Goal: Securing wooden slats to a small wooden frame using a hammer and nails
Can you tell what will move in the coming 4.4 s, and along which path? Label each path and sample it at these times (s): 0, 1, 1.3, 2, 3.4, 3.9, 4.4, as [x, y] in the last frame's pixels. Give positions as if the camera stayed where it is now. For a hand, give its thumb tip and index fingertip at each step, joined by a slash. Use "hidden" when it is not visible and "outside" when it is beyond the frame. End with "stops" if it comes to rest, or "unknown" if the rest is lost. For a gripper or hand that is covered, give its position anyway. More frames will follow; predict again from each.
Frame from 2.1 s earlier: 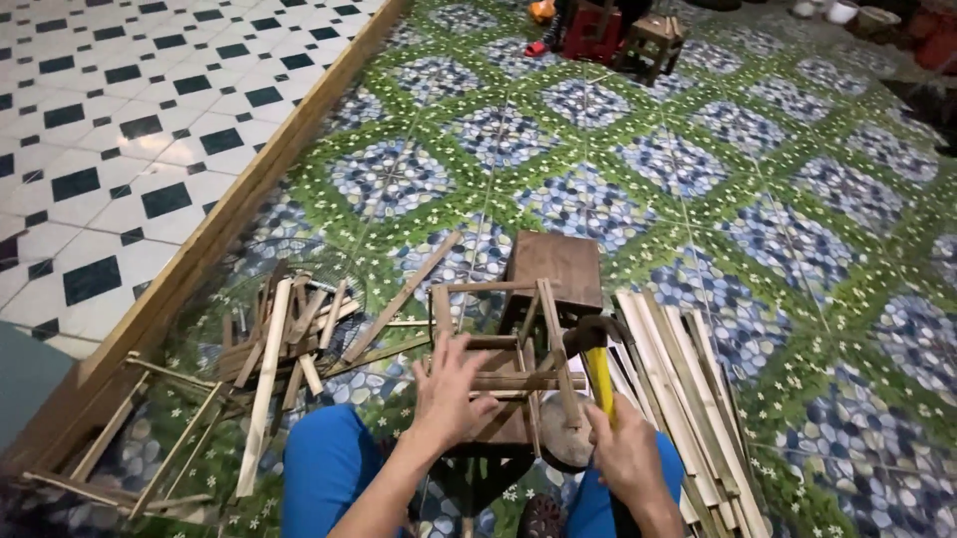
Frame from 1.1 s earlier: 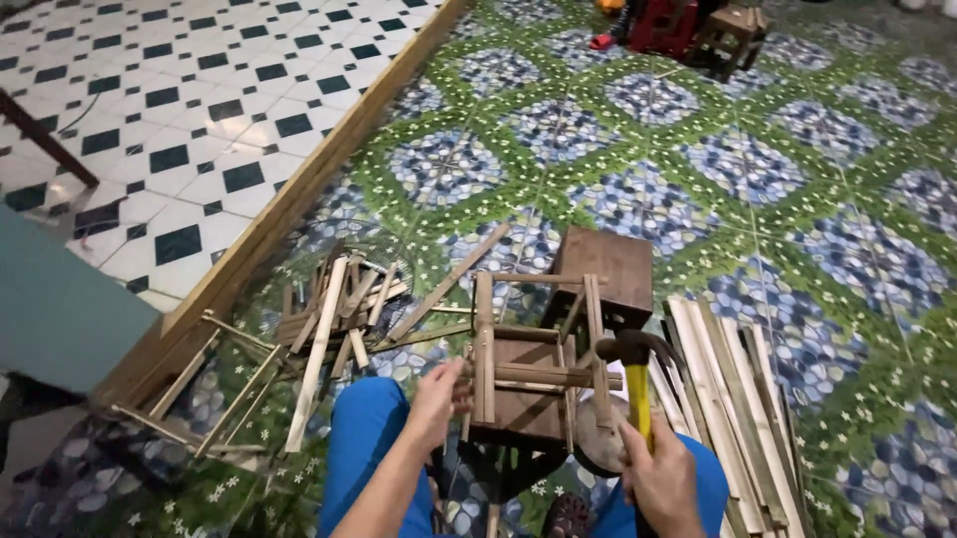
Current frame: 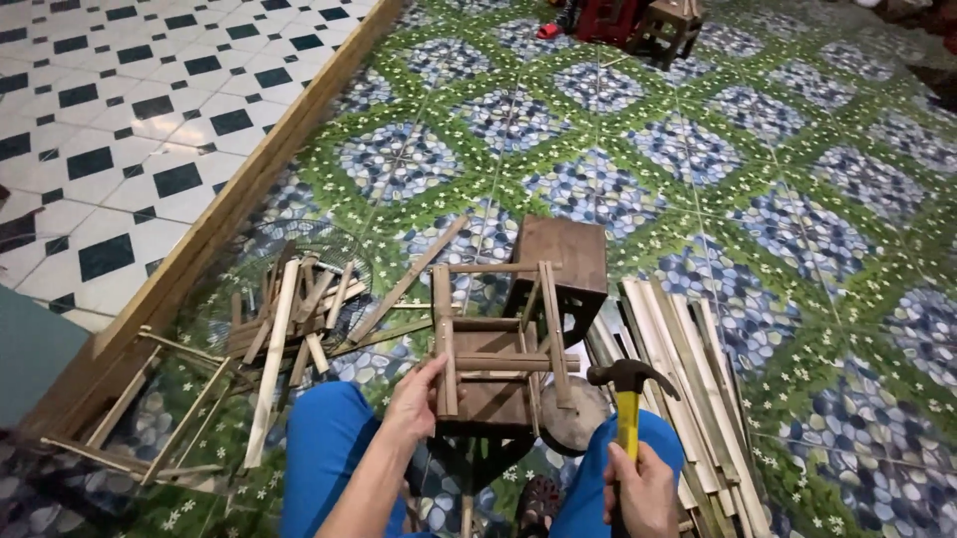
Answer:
claw hammer with yellow and black handle: [628, 427] [593, 373] [589, 368] [587, 294] [467, 290] [486, 291] [604, 381]
left hand: [441, 360]/[445, 365] [444, 364]/[439, 354] [443, 365]/[438, 356] [446, 367]/[443, 358] [449, 372]/[443, 362] [450, 369]/[444, 363] [462, 361]/[442, 329]
right hand: [615, 448]/[611, 466] [584, 399]/[583, 405] [580, 395]/[583, 400] [579, 313]/[586, 323] [468, 313]/[475, 322] [484, 321]/[491, 329] [595, 406]/[601, 391]

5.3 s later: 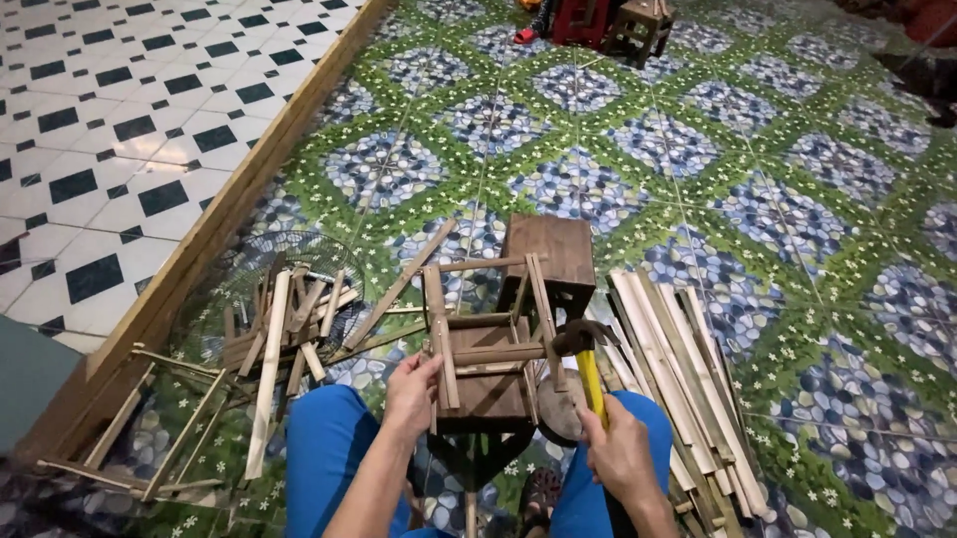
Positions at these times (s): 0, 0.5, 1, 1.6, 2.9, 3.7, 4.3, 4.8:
claw hammer with yellow and black handle: [592, 389] [612, 393] [590, 441] [571, 445] [568, 443] [572, 439] [556, 444] [562, 425]
left hand: [433, 360]/[431, 354] [426, 356]/[405, 344] [553, 334]/[533, 340] [555, 338]/[547, 352] [560, 341]/[555, 349] [544, 316]/[527, 324] [420, 412]/[408, 414] [426, 418]/[420, 408]
right hand: [583, 410]/[585, 417] [604, 412]/[595, 411] [580, 454]/[580, 462] [561, 458]/[561, 466] [558, 457]/[559, 466] [561, 454]/[561, 461] [549, 460]/[548, 469] [553, 436]/[552, 442]

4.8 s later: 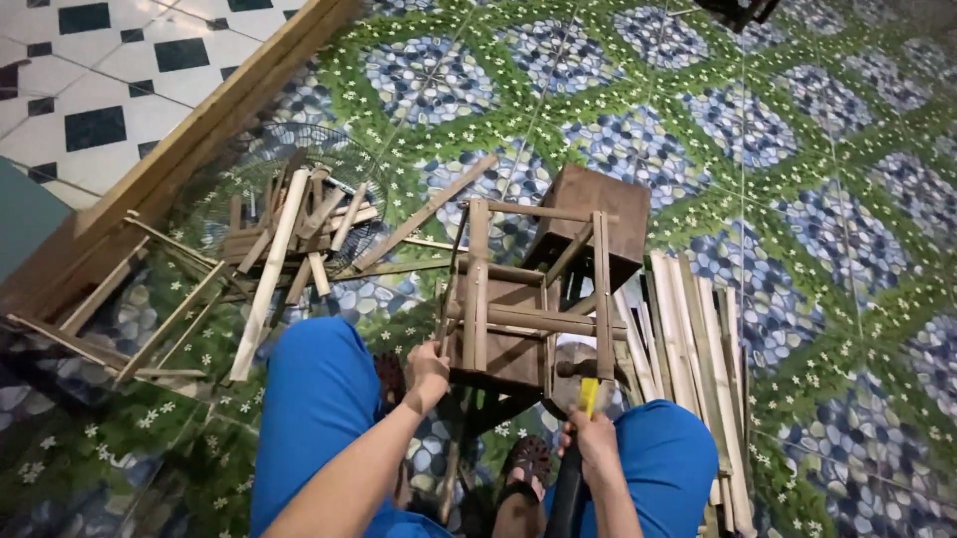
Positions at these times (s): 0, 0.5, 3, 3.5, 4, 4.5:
claw hammer with yellow and black handle: [586, 402] [581, 408] [586, 389] [584, 381] [617, 421] [615, 421]
small wooden slat frame: [534, 299] [530, 299] [496, 304] [463, 284] [544, 294] [546, 302]
left hand: [444, 360]/[438, 348] [443, 360]/[438, 348] [414, 341]/[416, 331] [416, 331]/[407, 322] [469, 319]/[466, 308] [440, 313]/[446, 303]
right hand: [574, 410]/[571, 416] [568, 411]/[566, 419] [573, 397]/[569, 404] [566, 389]/[562, 394] [601, 420]/[598, 421] [598, 425]/[594, 431]

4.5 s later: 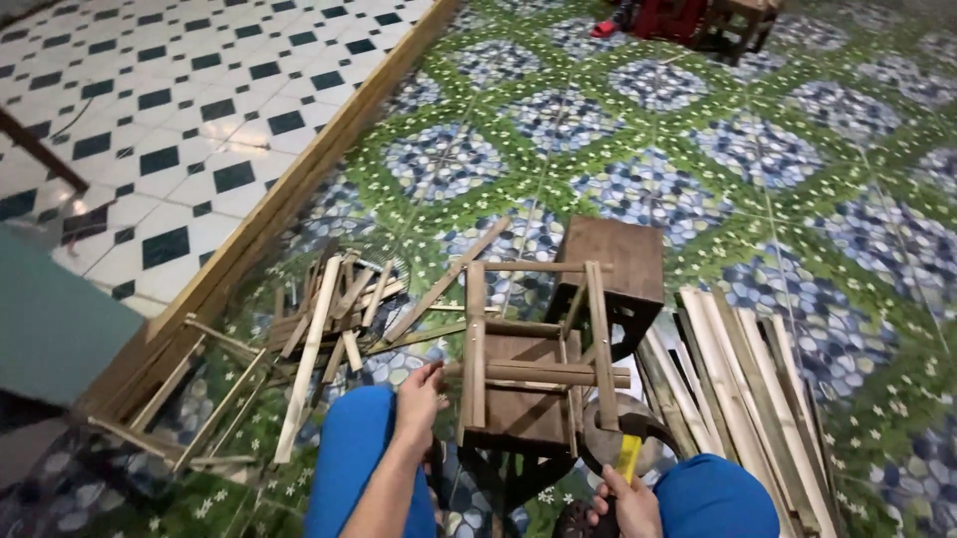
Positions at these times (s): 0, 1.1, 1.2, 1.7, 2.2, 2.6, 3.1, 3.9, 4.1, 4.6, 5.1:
claw hammer with yellow and black handle: [627, 463] [608, 449] [607, 448] [605, 450] [615, 448] [623, 450] [638, 445] [674, 412] [675, 397] [660, 383] [665, 404]
small wooden slat frame: [535, 351] [523, 341] [523, 341] [525, 344] [514, 349] [533, 347] [527, 349] [555, 349] [551, 359] [539, 378] [535, 371]
left hand: [438, 374]/[444, 364] [465, 419]/[460, 407] [465, 421]/[460, 413] [460, 422]/[458, 409] [557, 406]/[556, 410] [577, 374]/[581, 348] [579, 369]/[576, 353] [491, 343]/[503, 346] [471, 354]/[493, 367] [465, 400]/[490, 388] [456, 351]/[449, 343]
right hand: [610, 469]/[608, 476] [594, 461]/[594, 469] [593, 461]/[593, 468] [592, 464]/[591, 472] [598, 459]/[594, 464] [602, 455]/[601, 462] [612, 445]/[611, 449] [645, 419]/[646, 412] [643, 411]/[647, 404] [630, 405]/[636, 393] [630, 426]/[641, 418]

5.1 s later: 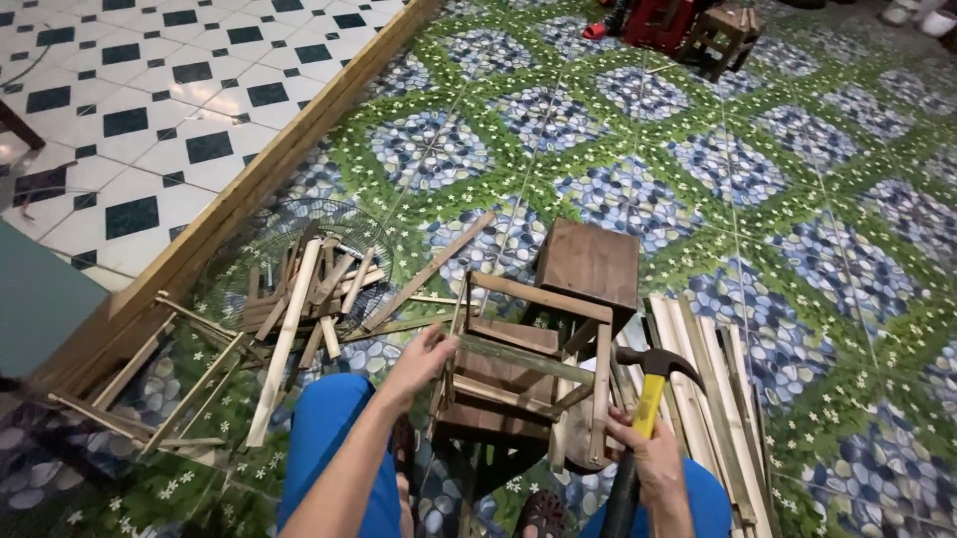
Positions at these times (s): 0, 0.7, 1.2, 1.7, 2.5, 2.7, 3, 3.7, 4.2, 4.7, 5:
claw hammer with yellow and black handle: [648, 408] [643, 399] [661, 403] [629, 430] [643, 415] [642, 414] [644, 413] [647, 425] [647, 420] [652, 411] [636, 403]
left hand: [451, 341]/[442, 332] [464, 387]/[452, 332] [475, 395]/[450, 330] [467, 386]/[445, 340] [459, 382]/[443, 342] [457, 384]/[441, 343] [457, 384]/[446, 349] [452, 386]/[447, 355] [445, 381]/[443, 352] [451, 385]/[442, 349] [447, 386]/[445, 357]
right hand: [613, 427]/[623, 420] [612, 417]/[618, 410] [627, 421]/[639, 421] [616, 450]/[615, 454] [630, 436]/[639, 434] [630, 440]/[638, 433] [632, 435]/[644, 425] [635, 441]/[637, 442] [637, 435]/[632, 432] [641, 435]/[647, 426] [631, 427]/[637, 411]

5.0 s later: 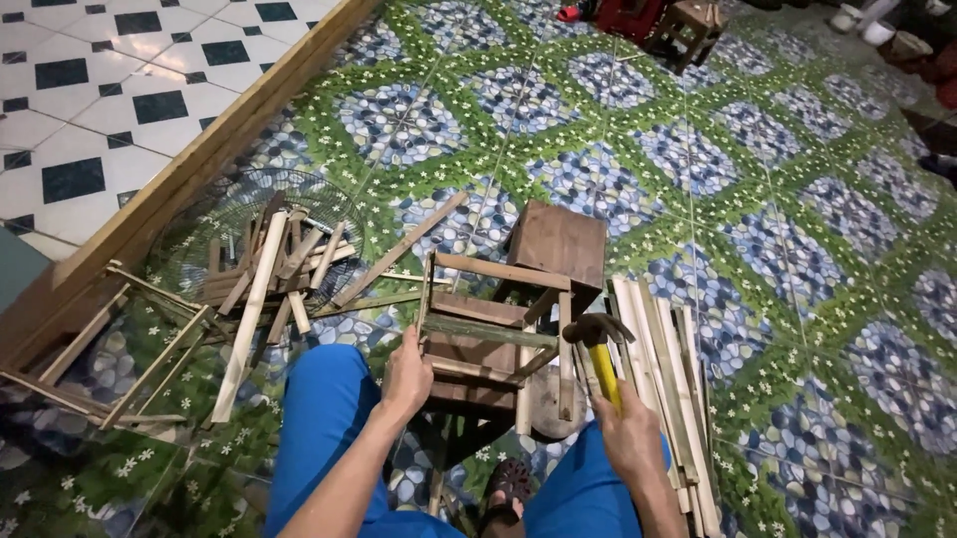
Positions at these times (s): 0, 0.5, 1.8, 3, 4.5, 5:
claw hammer with yellow and black handle: [606, 378] [609, 377] [600, 311] [488, 350] hidden [614, 413]
left hand: [420, 362]/[418, 333] [419, 365]/[419, 337] [427, 284]/[428, 255] [403, 357]/[410, 337] [416, 341]/[414, 337] [408, 333]/[398, 331]
right hand: [600, 401]/[605, 386] [603, 401]/[605, 403] [592, 331]/[598, 336] [487, 373]/[497, 363] unknown

